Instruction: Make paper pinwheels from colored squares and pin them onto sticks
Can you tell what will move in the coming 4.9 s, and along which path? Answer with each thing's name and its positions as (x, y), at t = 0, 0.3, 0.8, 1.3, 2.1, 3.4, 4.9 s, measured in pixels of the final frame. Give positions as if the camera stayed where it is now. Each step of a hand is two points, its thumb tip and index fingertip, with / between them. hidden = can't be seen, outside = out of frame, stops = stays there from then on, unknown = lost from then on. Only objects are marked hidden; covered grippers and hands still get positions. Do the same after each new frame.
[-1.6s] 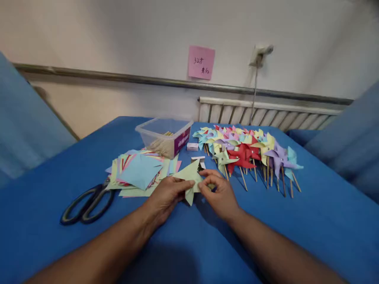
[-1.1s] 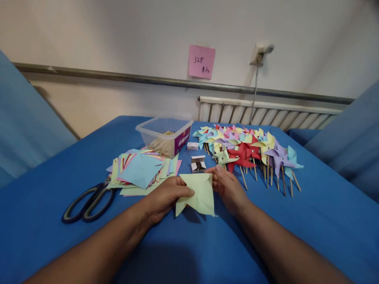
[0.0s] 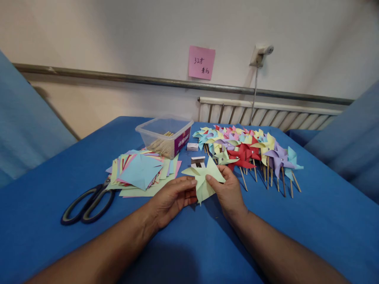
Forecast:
light green paper pinwheel: (204, 179) (199, 184) (194, 179) (191, 179) (194, 182) (193, 183) (199, 185)
left hand: (198, 182)/(199, 183) (201, 186)/(204, 184) (193, 179)/(196, 175) (192, 178)/(193, 175) (198, 184)/(197, 184) (197, 185)/(200, 181) (200, 184)/(200, 179)
right hand: (208, 176)/(212, 170) (202, 180)/(207, 174) (205, 183)/(210, 164) (195, 193)/(196, 189) (202, 186)/(204, 191) (202, 182)/(203, 180) (202, 180)/(207, 175)

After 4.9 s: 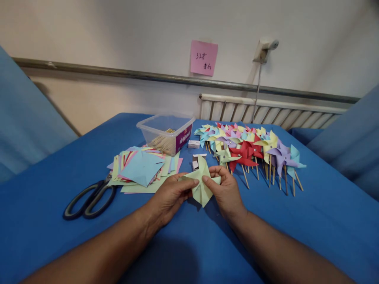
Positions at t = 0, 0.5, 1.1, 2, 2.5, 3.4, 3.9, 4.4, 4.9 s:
light green paper pinwheel: (201, 181) (194, 175) (195, 176) (196, 179) stops
left hand: (201, 181)/(202, 176) (193, 175)/(195, 170) (195, 177)/(197, 172) (198, 181)/(198, 177) (198, 181)/(196, 178) (199, 181)/(197, 178) (199, 181)/(198, 179) (199, 182)/(198, 179) (201, 184)/(195, 185)
right hand: (204, 177)/(209, 172) (204, 183)/(207, 162) (199, 185)/(201, 187) (201, 184)/(205, 189) (199, 184)/(203, 189) (202, 184)/(203, 187) (202, 183)/(203, 187) (203, 181)/(206, 170) (201, 182)/(204, 174)

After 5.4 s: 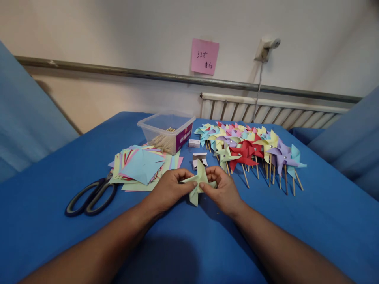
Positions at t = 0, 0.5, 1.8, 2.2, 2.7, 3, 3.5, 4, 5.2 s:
light green paper pinwheel: (198, 181) (197, 184) (184, 163) (185, 165) (187, 166) (187, 166) (188, 166) (187, 167) (193, 170)
left hand: (199, 183)/(197, 184) (197, 185)/(197, 187) (184, 165)/(179, 169) (184, 166)/(181, 169) (187, 168)/(183, 171) (186, 168)/(183, 171) (187, 167)/(183, 171) (186, 168)/(184, 171) (191, 173)/(190, 179)
right hand: (200, 184)/(203, 176) (199, 187)/(201, 178) (199, 187)/(196, 185) (199, 185)/(200, 188) (196, 187)/(198, 188) (194, 188)/(197, 190) (193, 188)/(193, 189) (193, 189)/(191, 189) (198, 182)/(195, 184)

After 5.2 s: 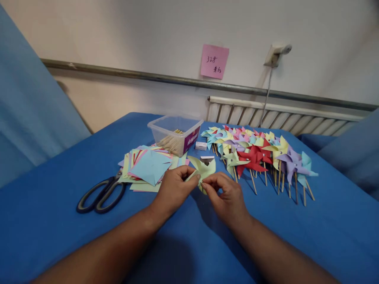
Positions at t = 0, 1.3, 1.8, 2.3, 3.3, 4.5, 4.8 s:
light green paper pinwheel: (202, 173) (203, 176) (203, 176) (204, 175) (206, 177) stops
left hand: (200, 176)/(199, 181) (202, 178)/(201, 183) (203, 179)/(201, 185) (202, 180)/(202, 184) (203, 182)/(203, 185) stops
right hand: (207, 184)/(204, 187) (211, 182)/(207, 183) (210, 182)/(208, 184) (211, 182)/(208, 184) (207, 183)/(206, 175) (208, 184)/(207, 177) (208, 183)/(207, 178)

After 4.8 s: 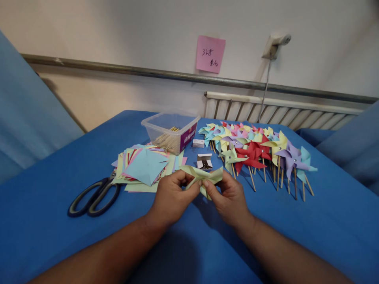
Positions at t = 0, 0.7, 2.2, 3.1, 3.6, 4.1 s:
light green paper pinwheel: (203, 179) (203, 180) (204, 177) (192, 170) (191, 172) (203, 195)
left hand: (201, 182)/(198, 187) (202, 182)/(198, 188) (203, 179)/(196, 183) (196, 173)/(201, 170) (196, 173)/(198, 175) (204, 194)/(205, 196)
right hand: (205, 183)/(204, 178) (205, 183)/(205, 181) (203, 182)/(202, 173) (205, 186)/(196, 175) (205, 188)/(195, 176) (218, 177)/(211, 171)

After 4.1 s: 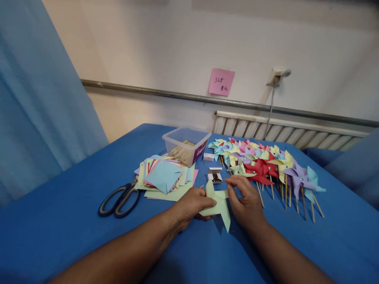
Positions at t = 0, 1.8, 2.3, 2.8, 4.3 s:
light green paper pinwheel: (217, 204) (215, 199) (215, 200) (215, 199) (208, 181)
left hand: (218, 203)/(218, 205) (214, 206)/(213, 204) (212, 206)/(213, 206) (211, 205)/(212, 206) (209, 182)/(207, 183)

